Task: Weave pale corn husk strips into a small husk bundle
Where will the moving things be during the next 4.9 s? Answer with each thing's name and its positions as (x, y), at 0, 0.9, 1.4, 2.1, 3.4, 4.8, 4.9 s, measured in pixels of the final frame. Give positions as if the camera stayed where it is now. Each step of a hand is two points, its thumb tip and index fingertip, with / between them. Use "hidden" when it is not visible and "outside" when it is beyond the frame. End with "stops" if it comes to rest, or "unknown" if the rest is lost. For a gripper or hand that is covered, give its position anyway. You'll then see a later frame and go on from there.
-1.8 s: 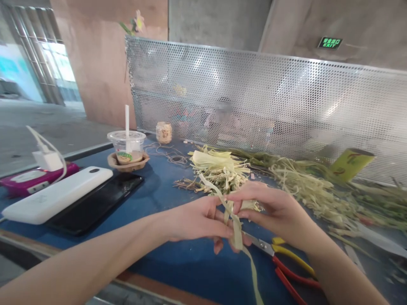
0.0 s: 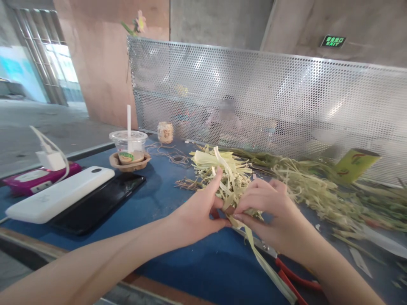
small woven bundle of pale corn husk strips: (231, 213) (231, 207) (233, 206) (236, 205) (235, 194) (235, 198) (235, 197)
left hand: (234, 226)/(217, 169) (234, 221)/(219, 164) (230, 219)/(220, 163) (234, 216)/(224, 166) (239, 213)/(225, 159) (231, 203)/(223, 152) (232, 202)/(225, 152)
right hand: (238, 214)/(240, 224) (239, 207)/(239, 208) (235, 206)/(240, 211) (238, 203)/(239, 211) (245, 198)/(239, 203) (245, 203)/(242, 210) (247, 198)/(242, 206)

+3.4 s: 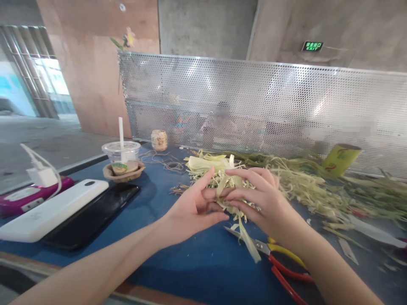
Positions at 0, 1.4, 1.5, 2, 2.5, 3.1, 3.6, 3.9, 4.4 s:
small woven bundle of pale corn husk strips: (224, 197) (224, 200) (224, 200) (226, 196) (228, 197) (227, 198) (230, 191) (234, 184) (230, 193)
left hand: (228, 214)/(214, 164) (220, 205)/(210, 158) (220, 205)/(212, 158) (223, 208)/(210, 163) (226, 215)/(212, 162) (226, 207)/(201, 157) (221, 202)/(195, 151) (219, 201)/(199, 152) (220, 193)/(200, 154)
right hand: (233, 200)/(228, 204) (233, 204)/(231, 211) (234, 200)/(230, 208) (226, 198)/(244, 167) (224, 195)/(229, 177) (218, 216)/(225, 174) (228, 195)/(234, 166) (243, 177)/(247, 159) (230, 193)/(223, 177)

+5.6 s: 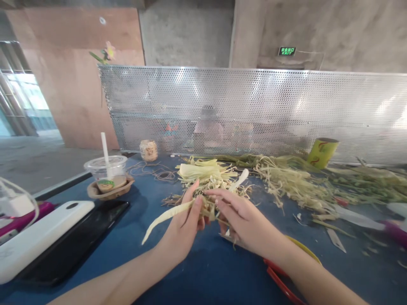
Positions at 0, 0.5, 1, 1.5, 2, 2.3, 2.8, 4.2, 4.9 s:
small woven bundle of pale corn husk strips: (207, 203) (208, 201) (211, 201) (213, 206) (209, 200) (208, 197) (210, 199) (217, 202) (216, 204)
left hand: (200, 193)/(196, 182) (194, 187)/(194, 176) (201, 191)/(205, 183) (208, 197)/(203, 182) (194, 188)/(198, 177) (203, 194)/(193, 173) (211, 202)/(190, 171) (201, 207)/(183, 173) (210, 202)/(193, 172)
right hand: (216, 200)/(203, 196) (224, 193)/(215, 193) (216, 210)/(210, 179) (210, 218)/(204, 198) (215, 211)/(211, 178) (218, 205)/(211, 185) (219, 206)/(215, 189) (210, 209)/(214, 208) (212, 206)/(219, 212)

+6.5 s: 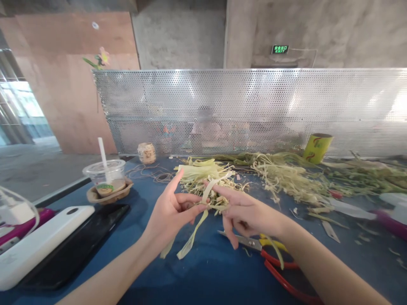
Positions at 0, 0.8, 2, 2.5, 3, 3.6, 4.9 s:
small woven bundle of pale corn husk strips: (207, 200) (212, 210) (211, 210) (212, 212) (207, 204) stops
left hand: (211, 205)/(182, 170) (217, 210)/(200, 177) (209, 199)/(202, 180) (213, 208)/(206, 183) (206, 198)/(204, 184) (207, 206)/(199, 180) (201, 203)/(196, 181)
right hand: (224, 215)/(206, 185) (212, 200)/(206, 202) (220, 186)/(222, 196) (217, 190)/(216, 204) (216, 210)/(218, 214) (215, 207)/(216, 212) (214, 212)/(216, 215)

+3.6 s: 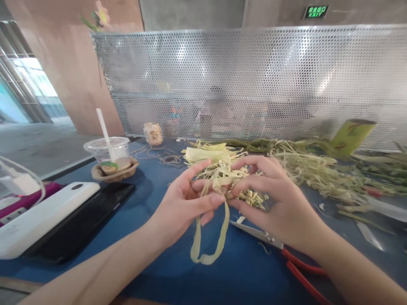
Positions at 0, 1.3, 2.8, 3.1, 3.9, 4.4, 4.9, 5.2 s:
small woven bundle of pale corn husk strips: (223, 188) (220, 190) (217, 194) (215, 191) (222, 195) (227, 188) (228, 188) (227, 192)
left hand: (224, 195)/(212, 162) (215, 191)/(208, 163) (225, 201)/(203, 158) (223, 199)/(202, 157) (230, 210)/(208, 160) (225, 195)/(208, 159) (233, 216)/(219, 169) (231, 201)/(219, 166)
right hand: (232, 197)/(234, 202) (232, 202)/(235, 207) (235, 208)/(236, 218) (237, 212)/(239, 221) (228, 198)/(227, 201) (232, 194)/(228, 187) (228, 193)/(232, 186) (228, 198)/(228, 190)

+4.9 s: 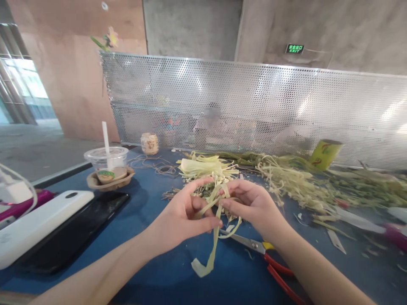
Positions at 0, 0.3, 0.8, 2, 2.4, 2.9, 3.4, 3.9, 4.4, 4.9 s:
small woven bundle of pale corn husk strips: (219, 198) (218, 201) (213, 202) (219, 209) (217, 209) (217, 206) (217, 205) (219, 206) (214, 206) (214, 206)
left hand: (222, 221)/(213, 181) (221, 209)/(212, 179) (218, 200)/(207, 173) (214, 206)/(207, 171) (219, 219)/(193, 159) (217, 214)/(201, 169) (219, 202)/(204, 172) (223, 214)/(208, 176) (218, 207)/(201, 171) (216, 208)/(183, 156)
right hand: (219, 202)/(222, 196) (219, 206)/(219, 199) (223, 202)/(213, 196) (217, 218)/(223, 224) (216, 209)/(221, 218) (218, 207)/(219, 214) (218, 204)/(216, 208) (219, 202)/(220, 205) (213, 214)/(208, 203) (212, 214)/(209, 210)

